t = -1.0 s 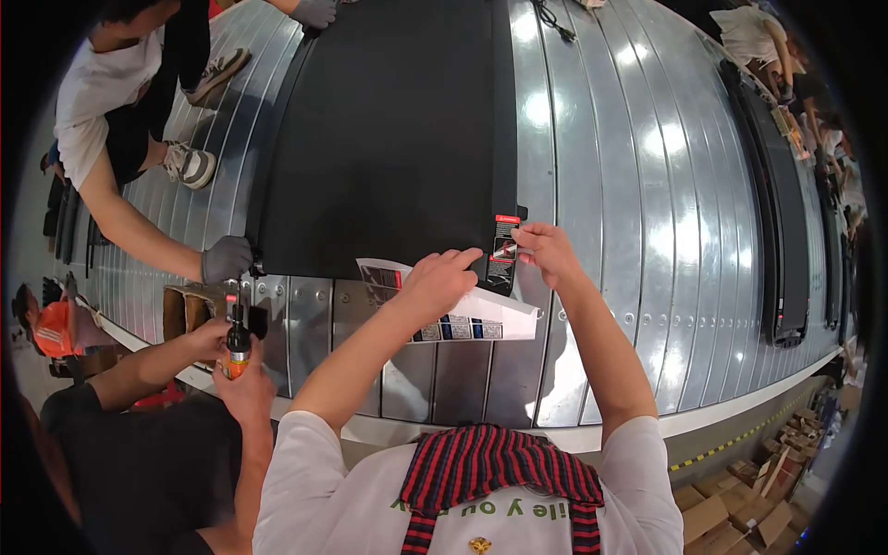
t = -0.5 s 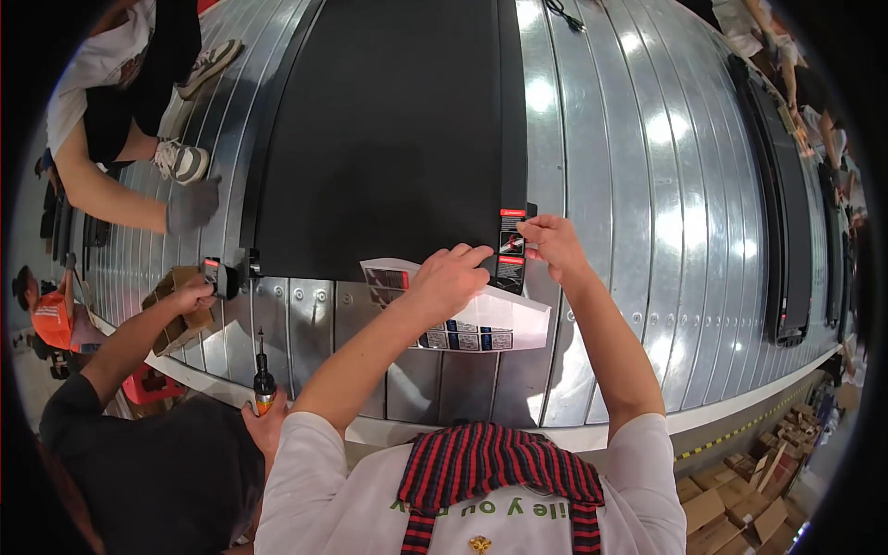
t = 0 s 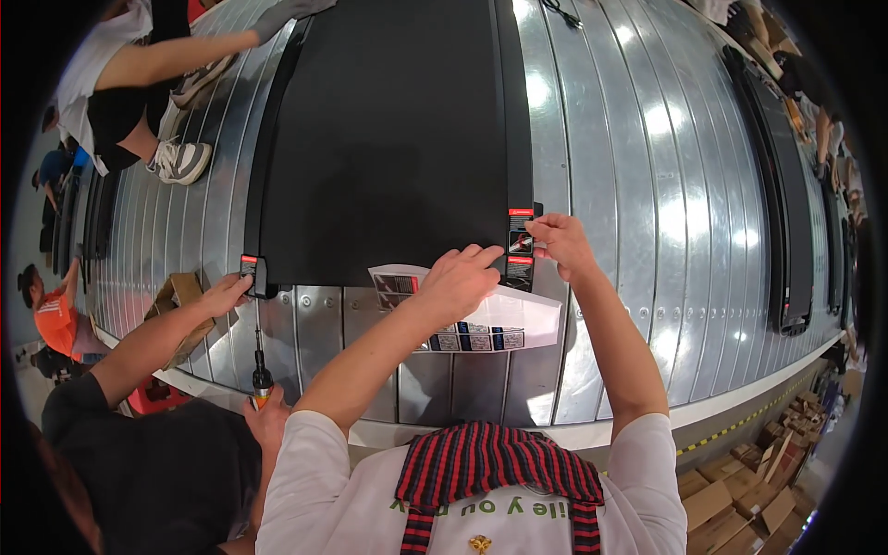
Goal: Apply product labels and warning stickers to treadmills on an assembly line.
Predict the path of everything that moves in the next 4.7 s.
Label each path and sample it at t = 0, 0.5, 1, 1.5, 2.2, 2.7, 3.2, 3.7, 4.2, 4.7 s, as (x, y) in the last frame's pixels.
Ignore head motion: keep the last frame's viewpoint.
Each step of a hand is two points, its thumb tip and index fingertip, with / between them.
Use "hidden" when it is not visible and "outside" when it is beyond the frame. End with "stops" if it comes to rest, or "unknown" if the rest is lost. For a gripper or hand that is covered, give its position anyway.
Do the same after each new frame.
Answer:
white sticker sheets: (468, 314) (469, 314) (469, 314) (450, 318) (516, 454) (517, 399) (557, 436) (545, 443) (512, 429) (485, 414)
red and black warning sticker: (520, 230) (522, 228) (522, 229) (535, 262) stops
left hand: (485, 293)/(483, 286) (487, 287)/(484, 285) (489, 287)/(491, 284) (469, 322)/(473, 317) (486, 464)/(494, 451) (482, 421)/(479, 398) (524, 459)/(520, 429) (477, 470)/(487, 448) (469, 446)/(478, 423) (452, 427)/(469, 402)
right hand: (528, 223)/(528, 227) (528, 223)/(529, 227) (521, 232)/(550, 209) (560, 245)/(559, 265) (534, 418)/(532, 416) (611, 397)/(583, 388) (620, 427)/(609, 422) (619, 425)/(608, 422) (594, 430)/(599, 412) (521, 427)/(538, 397)

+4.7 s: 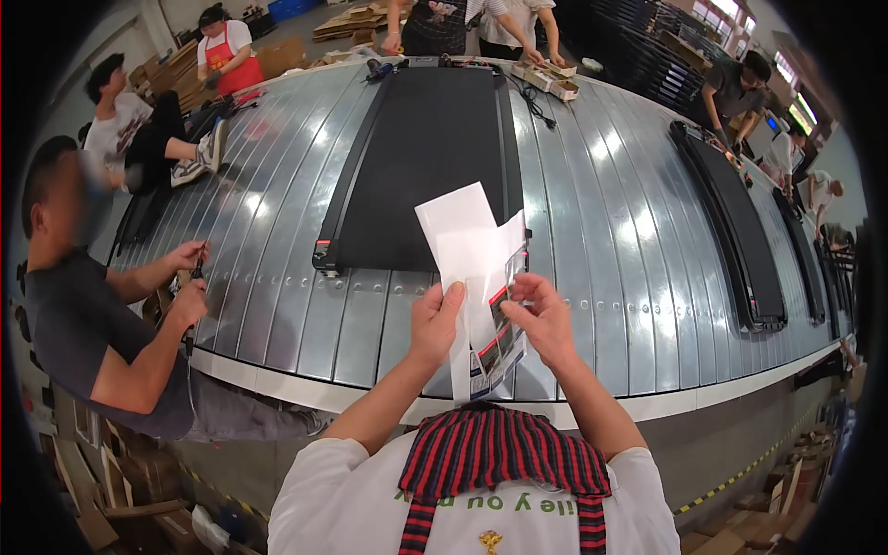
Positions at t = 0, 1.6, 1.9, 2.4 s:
white sticker sheets: (479, 289) (400, 288) (387, 286) (370, 289)
left hand: (456, 287)/(468, 283) (410, 309)/(417, 306) (401, 304)/(407, 302) (381, 303)/(392, 307)
right hand: (506, 304)/(515, 282) (427, 315)/(431, 300) (420, 309)/(418, 299) (405, 306)/(403, 304)

